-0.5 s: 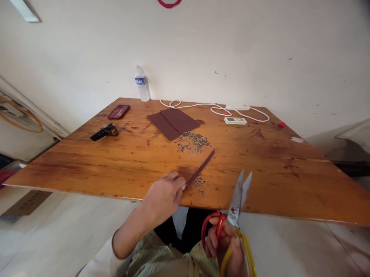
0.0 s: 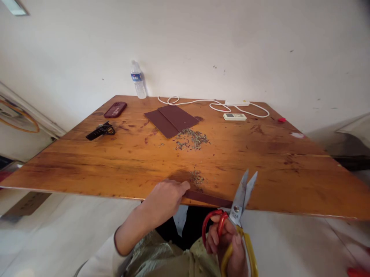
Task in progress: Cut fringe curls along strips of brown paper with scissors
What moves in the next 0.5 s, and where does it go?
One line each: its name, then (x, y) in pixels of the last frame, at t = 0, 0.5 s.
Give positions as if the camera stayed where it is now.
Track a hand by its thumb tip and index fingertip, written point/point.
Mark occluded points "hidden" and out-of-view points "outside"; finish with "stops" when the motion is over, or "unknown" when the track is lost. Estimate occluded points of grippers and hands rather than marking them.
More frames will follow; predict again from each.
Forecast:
brown paper strip: (207, 199) (205, 191)
left hand: (175, 193)/(185, 196) (178, 185)/(180, 193)

